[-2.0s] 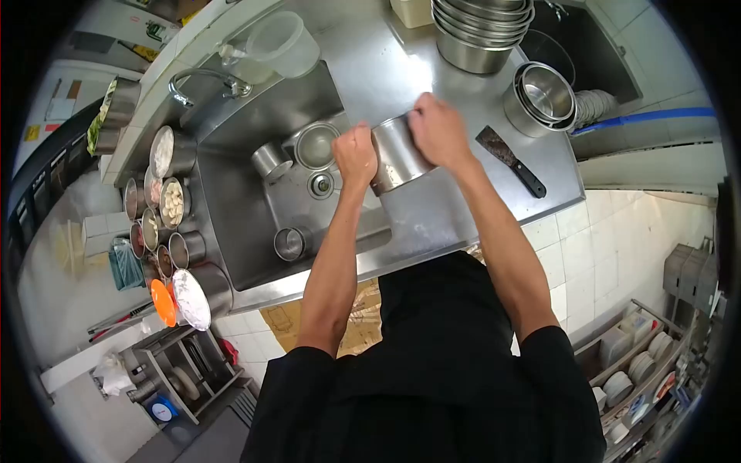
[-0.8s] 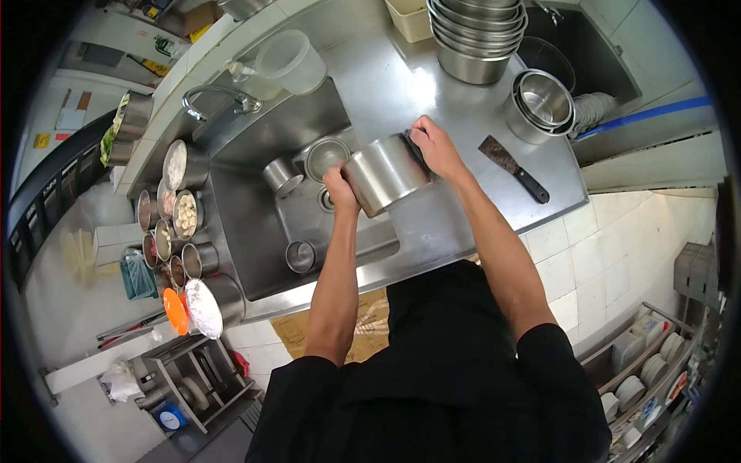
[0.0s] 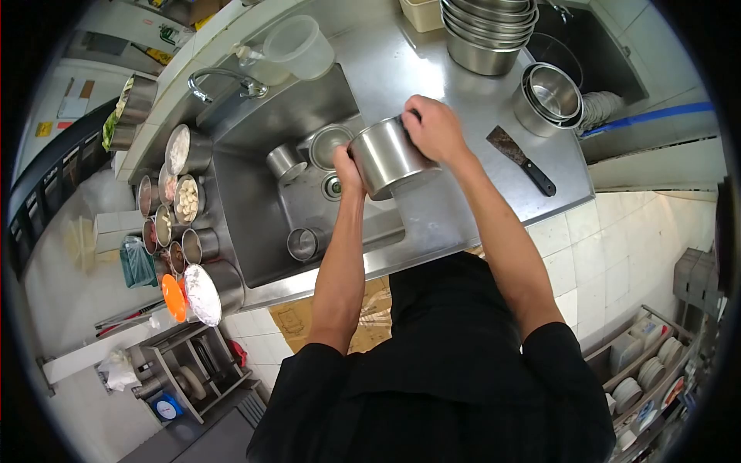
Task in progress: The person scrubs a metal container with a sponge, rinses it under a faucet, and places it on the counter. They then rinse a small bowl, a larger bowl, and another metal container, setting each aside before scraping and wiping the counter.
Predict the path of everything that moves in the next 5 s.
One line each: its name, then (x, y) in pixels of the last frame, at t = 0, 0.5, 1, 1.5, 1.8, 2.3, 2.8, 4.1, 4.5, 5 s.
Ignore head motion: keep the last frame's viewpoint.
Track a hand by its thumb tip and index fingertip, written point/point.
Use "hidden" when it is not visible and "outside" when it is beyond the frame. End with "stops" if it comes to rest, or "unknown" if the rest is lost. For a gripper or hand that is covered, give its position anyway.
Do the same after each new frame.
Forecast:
steel cylindrical container: (391, 156) (406, 150) (416, 140) (417, 143) (417, 141) (419, 134) (421, 128) (409, 130) (331, 178) (305, 211)
dark scouring pad: (413, 117) (424, 119) (451, 119) (442, 114) (437, 111) (444, 118) (455, 115) (433, 109) (342, 139) (306, 191)
left hand: (343, 142)/(354, 147) (366, 121)/(370, 135) (369, 117)/(384, 125) (395, 104)/(399, 122) (380, 109)/(384, 129) (395, 97)/(390, 117) (372, 103)/(379, 123) (371, 99)/(376, 121) (289, 159)/(307, 169) (300, 172)/(304, 169)
right hand: (408, 116)/(410, 114) (425, 113)/(428, 113) (442, 102)/(444, 102) (423, 104)/(424, 100) (430, 100)/(428, 100) (433, 95)/(434, 98) (447, 92)/(448, 93) (424, 91)/(428, 88) (330, 125)/(338, 125) (473, 186)/(498, 159)

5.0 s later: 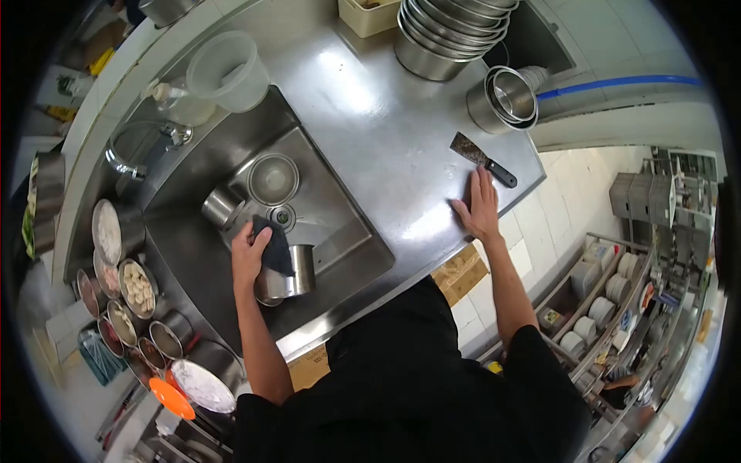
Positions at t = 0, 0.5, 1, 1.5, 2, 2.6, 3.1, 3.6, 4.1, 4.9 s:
steel cylindrical container: (289, 271) (238, 265) (256, 260) (247, 291) (243, 253) (229, 188) (242, 203) (259, 193) (236, 180) (227, 204)
dark scouring pad: (273, 244) (216, 241) (237, 241) (237, 272) (233, 242) (235, 147) (227, 78) (234, 68) stops
left hand: (269, 230)/(270, 223) (212, 227)/(209, 216) (233, 224)/(231, 216) (224, 263)/(224, 263) (211, 249)/(212, 247) (224, 157)/(211, 136) (206, 188)/(218, 192) (229, 152)/(234, 152) (191, 188)/(205, 174) (215, 227)/(229, 218)
right hand: (448, 198)/(467, 168) (303, 234)/(311, 183) (314, 175)/(337, 135) (275, 144)/(274, 107) (193, 181)/(191, 151) (225, 136)/(231, 137) (203, 58)/(206, 48) (280, 167)/(267, 177) (266, 157)/(248, 162) (251, 243)/(246, 238)

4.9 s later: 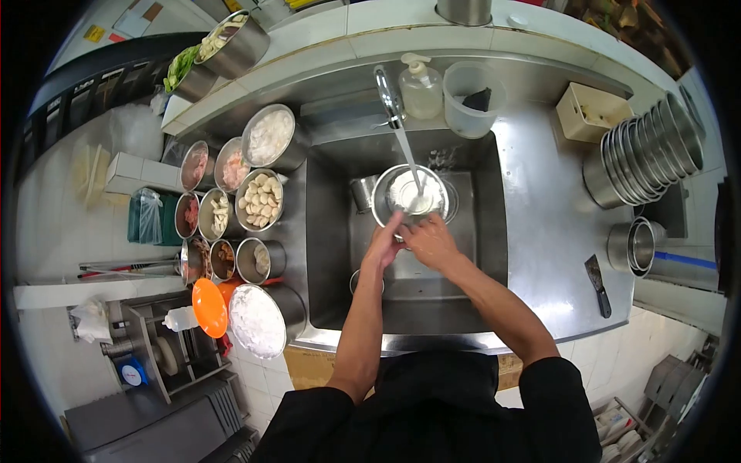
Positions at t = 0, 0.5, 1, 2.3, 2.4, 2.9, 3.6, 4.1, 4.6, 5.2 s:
steel cylindrical container: (410, 198) (394, 203) (417, 188) (432, 196) (434, 197) (435, 189) (435, 197) (477, 217) (470, 215) (468, 216)
left hand: (388, 208)/(395, 208) (352, 207)/(364, 203) (399, 162)/(403, 153) (401, 207)/(407, 197) (405, 208)/(410, 200) (408, 258)/(417, 258) (407, 169)/(406, 157) (431, 181)/(446, 168) (427, 244)/(439, 238) (444, 248)/(456, 235)
right hand: (413, 243)/(410, 236) (398, 194)/(397, 189) (439, 168)/(438, 174) (484, 219)/(475, 219) (479, 221)/(471, 218) (417, 209)/(416, 205) (477, 199)/(471, 190) (534, 217)/(524, 202) (498, 255)/(487, 251) (600, 314)/(602, 286)

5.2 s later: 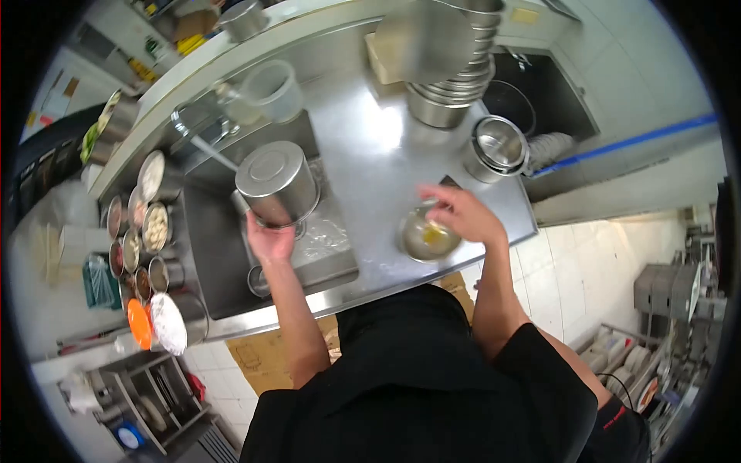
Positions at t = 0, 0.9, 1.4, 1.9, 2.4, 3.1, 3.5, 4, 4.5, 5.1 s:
steel cylindrical container: (278, 183) (464, 137) (482, 160) stops
small steel bowl: (430, 233) (430, 233) (430, 233) (303, 184) (266, 187) (271, 206) (288, 186) (295, 188) stops
short stack of nested steel pots: (497, 148) (555, 152) (508, 140) (508, 146) stops
steel cylindrical container: (460, 1) (460, 1) (460, 1) (460, 1) (460, 1) (460, 1) (460, 1) (460, 1) (460, 1) (479, 10)
left hand: (249, 211)/(259, 199) (457, 168)/(467, 166) (403, 152)/(400, 132) (277, 201)/(281, 203) (252, 184)/(252, 180) (260, 217)/(258, 220) (265, 189)/(265, 185) (211, 170)/(221, 153) (236, 140)/(243, 145) (297, 134)/(299, 142)
right hand: (435, 220)/(420, 189) (552, 186)/(569, 191) (505, 172)/(522, 170) (455, 257)/(474, 232) (285, 178)/(298, 151) (270, 161)/(278, 153) (284, 234)/(285, 232) (225, 153)/(221, 155) (242, 164)/(244, 139) (499, 3)/(514, 7)

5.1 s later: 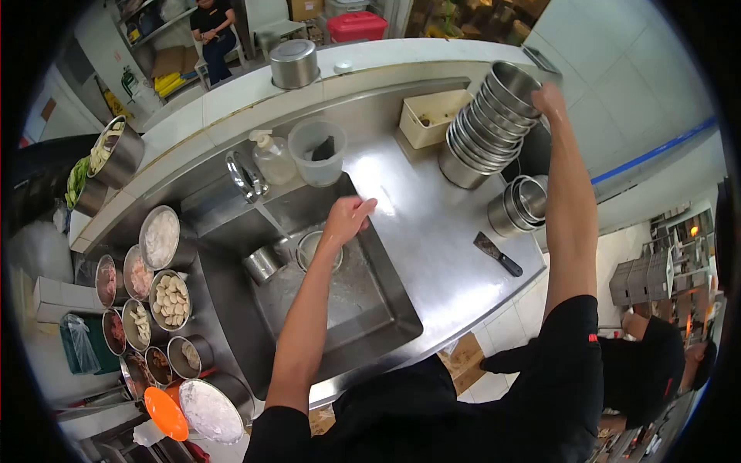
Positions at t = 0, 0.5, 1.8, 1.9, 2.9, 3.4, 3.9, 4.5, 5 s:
steel cylindrical container: (513, 90) (503, 87) (539, 166) (496, 219) (455, 246) (354, 280) (294, 264) (320, 254) (386, 268)
left hand: (375, 205)/(370, 212) (498, 99)/(478, 76) (426, 165)/(421, 143) (332, 207)/(335, 201) (271, 201)/(248, 192) (281, 224)/(273, 199) (269, 275)/(268, 269) (283, 237)/(289, 231) (249, 198)/(246, 205)
right hand: (534, 89)/(541, 90) (528, 85)/(531, 91) (567, 155)/(561, 136) (520, 211)/(513, 200) (472, 304)/(479, 283) (375, 304)/(385, 297) (312, 278)/(317, 272) (352, 225)/(342, 244) (426, 273)/(406, 279)

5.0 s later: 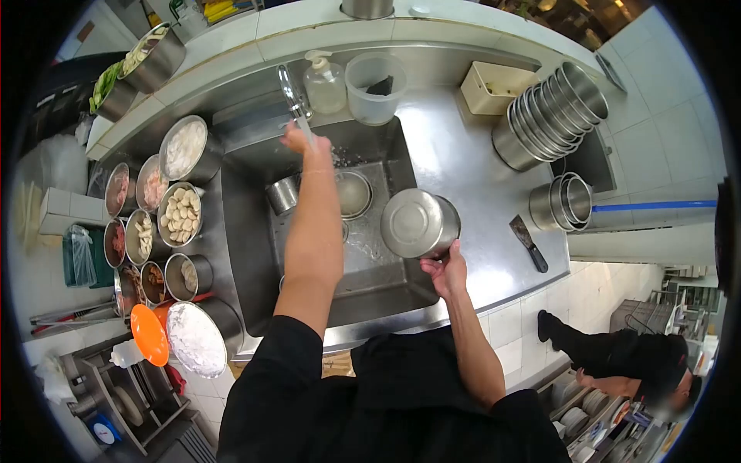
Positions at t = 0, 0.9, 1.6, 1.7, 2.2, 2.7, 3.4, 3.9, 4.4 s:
steel cylindrical container: (419, 225) (410, 253) (345, 285) (351, 290) (356, 272) (348, 270) (366, 262) stops
clear soap bottle: (325, 87) (325, 87) (325, 87) (325, 87) (325, 87) (331, 91) (324, 184) (401, 250) (437, 79)
white soap pump head: (317, 59) (317, 59) (317, 59) (317, 59) (317, 59) (319, 94) (324, 159) (390, 217) (343, 108)
left hand: (288, 122)/(283, 129) (350, 225)/(350, 219) (340, 303)/(330, 296) (340, 309)/(334, 301) (335, 282)/(342, 286) (359, 284)/(357, 279) (341, 252)/(295, 232) (423, 280)/(372, 231) (364, 97)/(350, 94)
right hand: (459, 240)/(436, 241) (439, 248)/(422, 255) (425, 261)/(414, 258) (428, 254)/(417, 250) (357, 61)/(355, 62) (330, 70)/(329, 74) (328, 198)/(327, 149) (410, 291)/(399, 220) (454, 100)/(444, 63)

